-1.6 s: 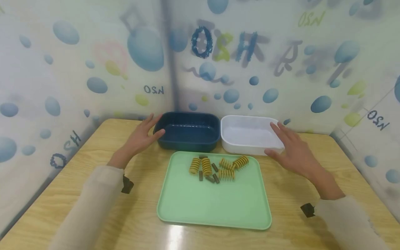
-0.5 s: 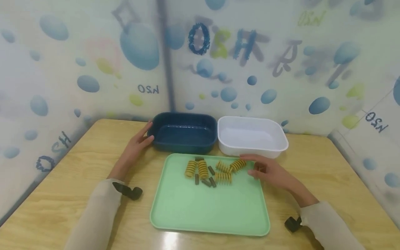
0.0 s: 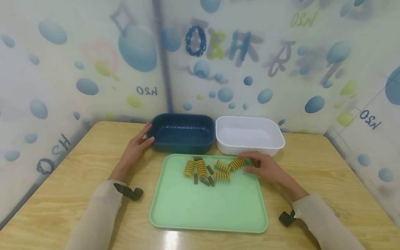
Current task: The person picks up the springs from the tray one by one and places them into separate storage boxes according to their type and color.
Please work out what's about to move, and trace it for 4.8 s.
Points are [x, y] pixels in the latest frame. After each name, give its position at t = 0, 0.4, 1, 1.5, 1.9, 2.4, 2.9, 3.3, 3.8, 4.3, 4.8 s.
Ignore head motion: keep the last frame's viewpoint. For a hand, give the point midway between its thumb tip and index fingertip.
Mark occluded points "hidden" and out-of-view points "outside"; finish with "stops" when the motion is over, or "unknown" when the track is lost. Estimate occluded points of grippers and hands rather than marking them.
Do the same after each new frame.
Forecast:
yellow coil spring: [236, 164] [238, 167] [239, 170] [240, 171] [240, 170] [244, 166] [244, 157] [236, 148] [224, 141] [212, 133] [197, 131]
right hand: [238, 163] [237, 167] [238, 171] [238, 172] [239, 171] [242, 166] [242, 157] [235, 150] [223, 142] [209, 134] [194, 132]

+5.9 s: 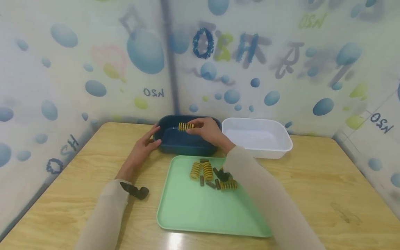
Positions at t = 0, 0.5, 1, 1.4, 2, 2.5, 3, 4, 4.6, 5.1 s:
yellow coil spring: [186, 126] [182, 129] [180, 129] [179, 131] [181, 133] [180, 133] [182, 130] stops
right hand: [183, 127] [179, 129] [178, 130] [177, 131] [179, 134] [180, 135] [182, 130] [189, 122] [222, 149] [227, 160]

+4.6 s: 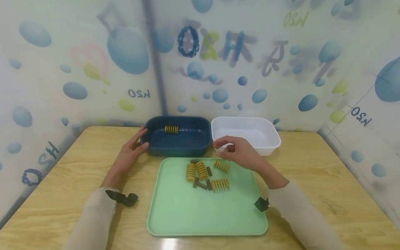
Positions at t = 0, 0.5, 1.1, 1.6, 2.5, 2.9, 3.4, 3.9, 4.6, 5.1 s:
yellow coil spring: [221, 165] [221, 165] [221, 167] [222, 165] [223, 165] [221, 157] [207, 148] [194, 146] [173, 142] [168, 138]
right hand: [212, 150] [217, 160] [223, 164] [221, 167] [220, 167] [218, 159] [205, 150] [191, 148] [171, 142] [166, 139]

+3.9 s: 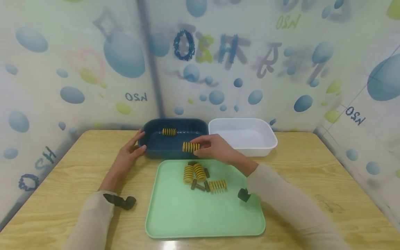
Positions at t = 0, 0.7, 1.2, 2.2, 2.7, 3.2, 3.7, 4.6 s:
yellow coil spring: [191, 147] [171, 144] [165, 140] [161, 144] [162, 143] [161, 142] [162, 139] [162, 137]
right hand: [188, 149] [168, 144] [163, 141] [159, 144] [160, 143] [160, 141] [166, 133] [184, 133]

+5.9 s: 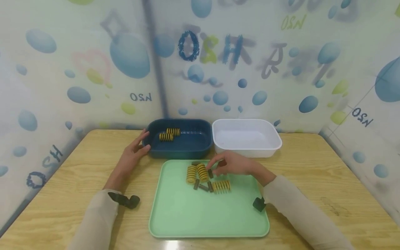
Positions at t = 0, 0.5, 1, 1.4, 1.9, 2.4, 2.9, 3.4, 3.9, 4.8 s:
small dark brown spring: [211, 174] [211, 174] [212, 176] [214, 176] [214, 176] [212, 171] [222, 150] [225, 138] [225, 135] [223, 137]
right hand: [207, 172] [207, 175] [209, 177] [210, 177] [211, 178] [210, 173] [219, 151] [223, 140] stops

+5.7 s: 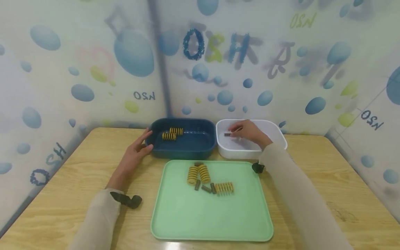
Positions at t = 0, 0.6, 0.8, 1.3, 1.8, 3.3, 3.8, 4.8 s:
yellow coil spring: [224, 187] [224, 187] [224, 187] [224, 187] [224, 187] [225, 189] [226, 188] [218, 161]
right hand: [227, 133] [235, 131] [233, 141] [233, 162] [226, 183] [222, 191] [222, 190] [214, 163]

